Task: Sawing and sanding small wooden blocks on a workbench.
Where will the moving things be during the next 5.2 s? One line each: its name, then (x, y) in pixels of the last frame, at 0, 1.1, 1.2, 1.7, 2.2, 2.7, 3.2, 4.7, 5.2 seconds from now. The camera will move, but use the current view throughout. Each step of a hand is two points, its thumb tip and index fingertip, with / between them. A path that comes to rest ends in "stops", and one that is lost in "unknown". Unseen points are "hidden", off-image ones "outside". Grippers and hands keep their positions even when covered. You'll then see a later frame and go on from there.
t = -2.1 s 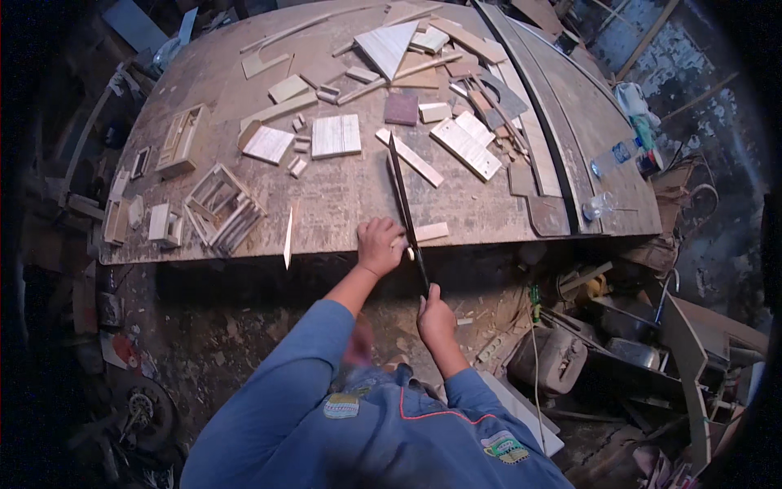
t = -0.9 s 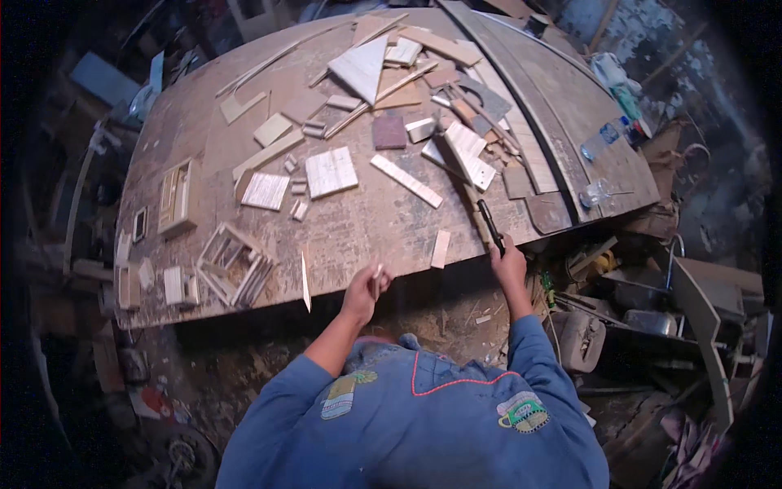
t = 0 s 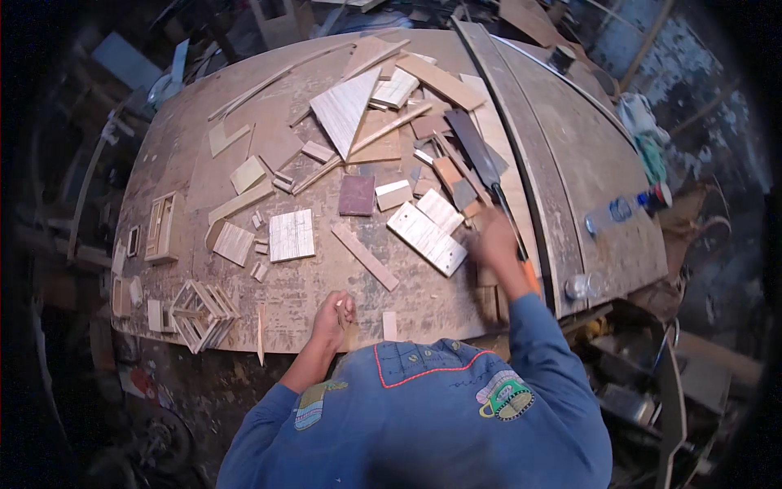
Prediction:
square sanding block, maroon and white: (357, 196) (331, 217) (323, 228) (371, 218) (398, 243) (347, 235) (319, 224) (335, 254) (371, 221)
small pinkish wooden block: (342, 313) hidden hidden (354, 236) (324, 257) hidden hidden (319, 226) (350, 244)
left hand: (343, 288)/(347, 307) (351, 246)/(344, 249) (364, 237)/(355, 238) (372, 233)/(363, 229) (355, 258)/(361, 238) (357, 237)/(352, 229) (338, 207)/(343, 209) (313, 217)/(334, 217) (341, 231)/(345, 229)
right hand: (477, 243)/(481, 225) (334, 245)/(327, 207) (330, 250)/(327, 210) (373, 232)/(374, 186) (423, 212)/(407, 200) (344, 257)/(349, 194) (313, 238)/(320, 181) (331, 286)/(327, 239) (361, 237)/(374, 193)

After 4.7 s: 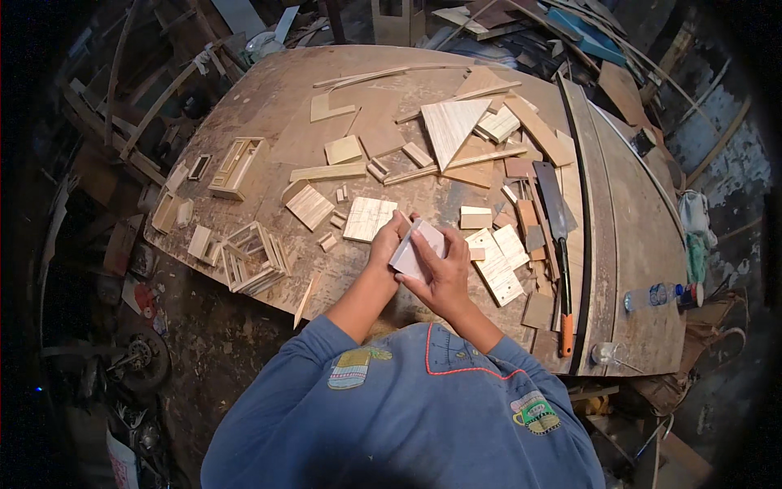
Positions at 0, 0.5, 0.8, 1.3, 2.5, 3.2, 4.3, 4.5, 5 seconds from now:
square sanding block, maroon and white: (417, 249) (453, 231) (451, 248) (452, 239) (458, 232) (469, 306) (457, 231) (482, 212) (466, 246)
small pinkish wooden block: (404, 220) (428, 246) (433, 265) (426, 257) (419, 253) (413, 231) stops
small pinkish wooden block: (475, 254) (475, 254) (475, 254) (475, 254) (475, 254) (475, 254) (453, 240) (448, 237) (436, 251)
left hand: (396, 212)/(416, 218) (418, 233)/(421, 233) (428, 256)/(435, 247) (427, 260)/(429, 253) (429, 261)/(424, 259) (425, 245)/(416, 246) (443, 229)/(455, 224) (442, 224)/(453, 226) (449, 279)/(447, 266)
right hand: (402, 277)/(416, 233) (441, 243)/(464, 208) (443, 249)/(459, 222) (438, 251)/(447, 222) (446, 238)/(451, 218) (456, 319)/(467, 290) (444, 243)/(465, 215) (471, 221)/(488, 199) (455, 262)/(456, 226)

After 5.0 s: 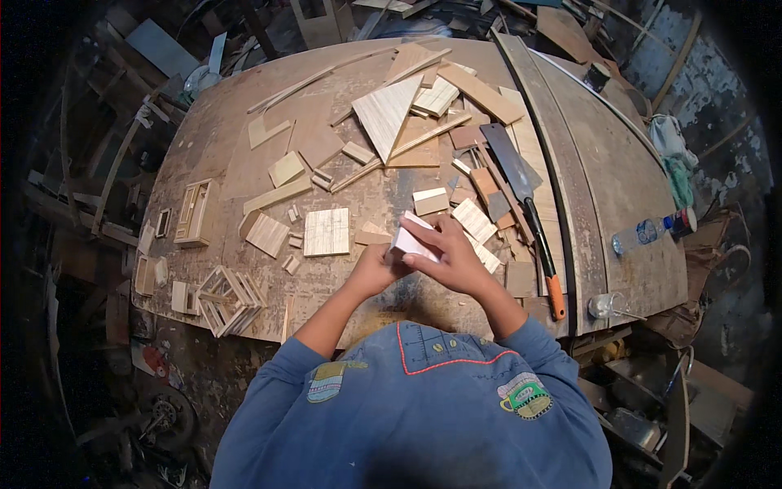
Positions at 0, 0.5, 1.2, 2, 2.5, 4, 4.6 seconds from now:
square sanding block, maroon and white: (417, 238) (443, 218) (410, 225) (366, 282) stops
small pinkish wooden block: (393, 248) (404, 256) (392, 266) (350, 267) (359, 260) (397, 288) (398, 298)
small pale wooden block: (431, 205) (431, 205) (431, 205) (431, 205) (414, 203) (434, 295) (446, 289)
small whitish wooden block: (429, 193) (429, 193) (429, 193) (429, 193) (421, 193) (450, 287) (459, 294)
left hand: (415, 273)/(411, 259) (414, 267)/(416, 264) (381, 247)/(396, 247) (348, 267)/(349, 265) (359, 260)/(360, 256) (398, 291)/(391, 285) (396, 299)/(392, 292)
right hand: (409, 258)/(401, 221) (446, 210)/(439, 189) (393, 251)/(402, 212) (433, 211)/(428, 197) (427, 215)/(423, 193) (446, 301)/(454, 273) (450, 294)/(463, 284)

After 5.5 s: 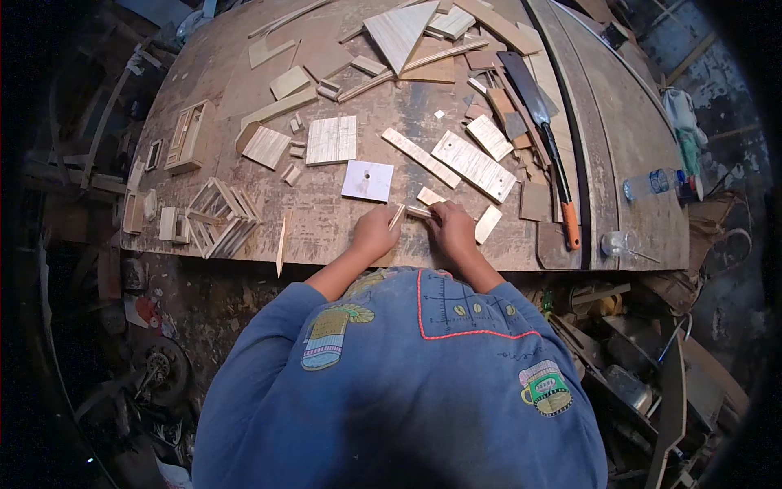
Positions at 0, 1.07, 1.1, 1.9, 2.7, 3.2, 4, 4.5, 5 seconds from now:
small pinkish wooden block: (396, 219) (399, 227) (399, 227) (396, 226) (442, 231) (459, 226) (431, 214) (433, 216) (430, 210)
small pale wooden block: (419, 213) (415, 212) (415, 212) (419, 210) (425, 218) (416, 220) (419, 235) (420, 234) (419, 228)
left hand: (399, 224)/(396, 214) (405, 221)/(400, 210) (405, 221)/(400, 210) (399, 219)/(396, 209) (414, 213)/(416, 199) (413, 236)/(415, 212) (418, 251)/(419, 228) (419, 246)/(419, 228) (418, 241)/(419, 222)
right hand: (429, 221)/(433, 211) (429, 220)/(425, 211) (429, 220)/(425, 211) (425, 224)/(431, 204) (437, 239)/(442, 220) (456, 219)/(460, 207) (435, 227)/(436, 216) stops

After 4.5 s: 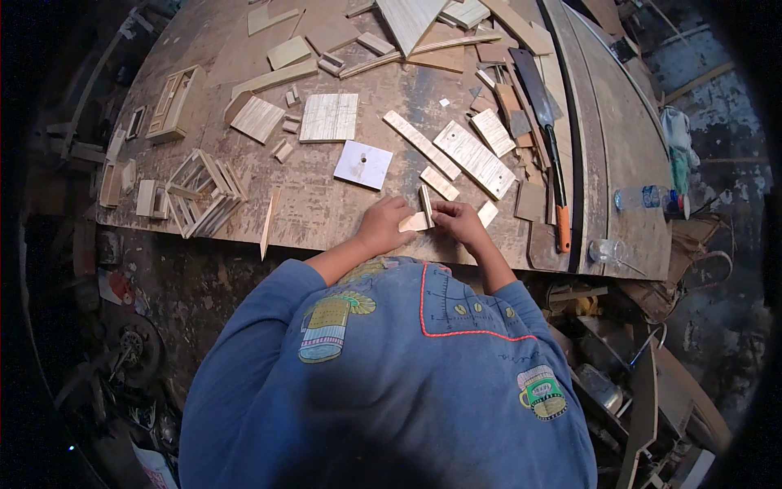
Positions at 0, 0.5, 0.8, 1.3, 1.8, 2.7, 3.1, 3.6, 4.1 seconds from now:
small pinkish wooden block: (426, 205) (424, 199) (425, 198) (429, 192) (426, 198) (427, 188) (427, 204) stops
small pale wooden block: (413, 222) (413, 217) (414, 216) (397, 195) (390, 199) (400, 197) (406, 203) (401, 195) (400, 193)
left hand: (412, 235)/(413, 216) (411, 229)/(413, 210) (411, 228)/(413, 210) (411, 199)/(401, 187) (394, 184)/(398, 182) (407, 188)/(409, 179) (404, 199)/(400, 173) (399, 197)/(396, 170) (397, 192)/(395, 177)
right hand: (432, 214)/(429, 207) (430, 213)/(428, 207) (429, 212)/(428, 205) (436, 203)/(436, 194) (442, 207)/(432, 195) (435, 199)/(437, 190) (428, 211)/(432, 200) stops

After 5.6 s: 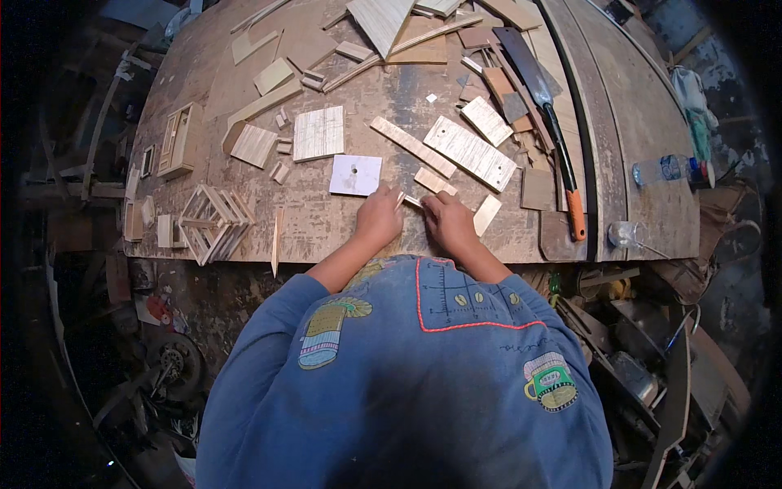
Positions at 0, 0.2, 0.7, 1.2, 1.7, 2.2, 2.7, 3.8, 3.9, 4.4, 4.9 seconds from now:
small pinkish wooden block: (414, 202) (413, 202) (414, 191) (426, 194) (423, 194) (422, 191) (424, 187) (416, 186) (416, 188) (424, 199) (438, 197)
left hand: (398, 209)/(400, 190) (397, 209)/(399, 190) (403, 193)/(406, 183) (402, 200)/(412, 169) (401, 206)/(412, 171) (400, 199)/(412, 169) (404, 189)/(412, 183) (399, 185)/(411, 185) (400, 186)/(411, 186) (392, 190)/(401, 190) (390, 187)/(400, 186)
right hand: (429, 214)/(426, 202) (428, 214)/(426, 202) (429, 205)/(427, 193) (442, 218)/(439, 207) (440, 219)/(438, 210) (440, 212)/(439, 201) (431, 192)/(434, 183) (428, 194)/(427, 184) (427, 194)/(427, 185) (431, 211)/(435, 203) (446, 203)/(448, 196)

